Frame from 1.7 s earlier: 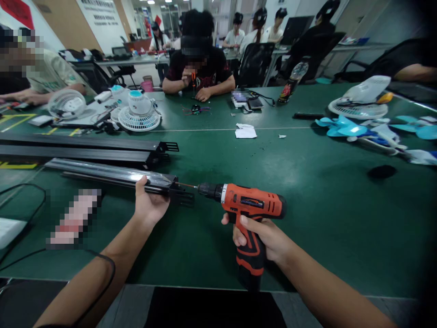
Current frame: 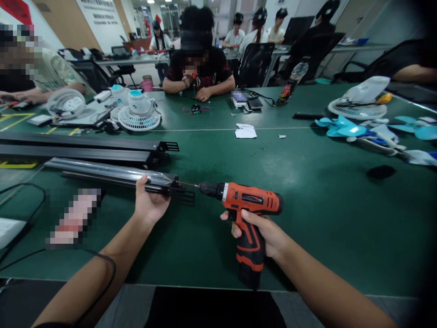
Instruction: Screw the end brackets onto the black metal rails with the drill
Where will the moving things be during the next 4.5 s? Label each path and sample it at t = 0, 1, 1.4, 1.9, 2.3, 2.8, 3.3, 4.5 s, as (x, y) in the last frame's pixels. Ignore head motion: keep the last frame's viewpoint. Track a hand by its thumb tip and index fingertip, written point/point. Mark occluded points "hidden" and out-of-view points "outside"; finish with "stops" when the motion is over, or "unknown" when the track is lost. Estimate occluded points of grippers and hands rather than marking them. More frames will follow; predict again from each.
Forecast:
right hand: (239, 210)/(227, 216) (243, 215)/(230, 221) (241, 222)/(229, 223) (242, 216)/(230, 220) (242, 215)/(230, 219) (242, 215)/(229, 219) (243, 215)/(229, 219) (258, 204)/(226, 211)

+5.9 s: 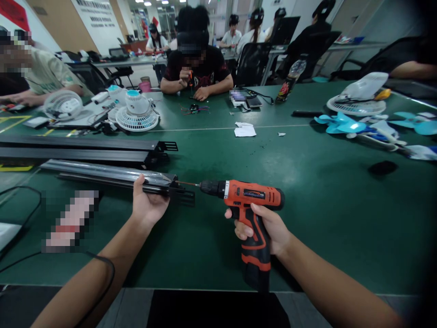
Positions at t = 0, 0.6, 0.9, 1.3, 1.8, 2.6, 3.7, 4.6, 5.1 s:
orange and black cordless drill: (251, 209) (251, 208) (254, 205) (257, 198) (254, 203) stops
right hand: (249, 204)/(233, 215) (248, 203)/(231, 215) (247, 200)/(232, 212) (244, 196)/(235, 201) (244, 199)/(234, 209) (241, 201)/(230, 213) (241, 201)/(234, 212) (242, 206)/(231, 213) (241, 212)/(227, 213)

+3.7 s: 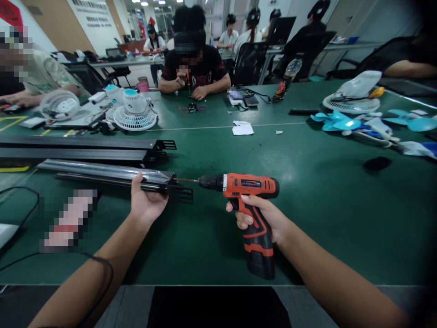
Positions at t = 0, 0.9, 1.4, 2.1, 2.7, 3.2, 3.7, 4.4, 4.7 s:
left hand: (142, 171)/(154, 170) (142, 172)/(156, 170) (142, 173)/(154, 170) (142, 173)/(155, 170) (142, 172)/(155, 170) (142, 172)/(155, 170) (136, 172)/(157, 169) (129, 173)/(157, 169) (130, 174)/(156, 169)
right hand: (239, 197)/(232, 208) (240, 201)/(229, 209) (240, 208)/(226, 209) (241, 203)/(228, 211) stops

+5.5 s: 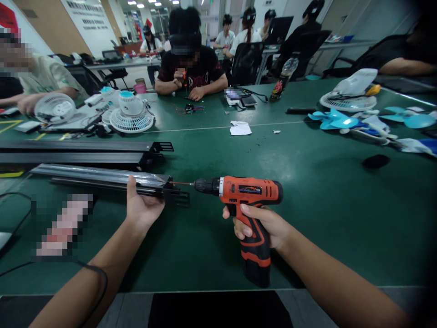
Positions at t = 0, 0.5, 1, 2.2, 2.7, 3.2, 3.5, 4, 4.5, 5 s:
right hand: (238, 205)/(230, 217) (235, 208)/(226, 214) (236, 206)/(228, 215) (237, 207)/(224, 207) (240, 206)/(226, 209) (239, 207)/(224, 216) (236, 208)/(226, 217) stops

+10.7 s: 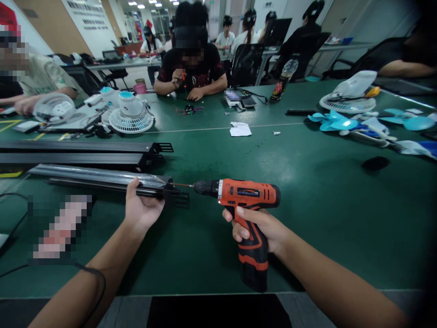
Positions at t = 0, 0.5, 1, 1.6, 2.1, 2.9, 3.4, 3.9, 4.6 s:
right hand: (234, 208)/(228, 220) (234, 208)/(228, 220) (233, 208)/(228, 220) (235, 208)/(229, 220) (235, 207)/(228, 219) (234, 208)/(226, 218) (237, 207)/(226, 213) stops

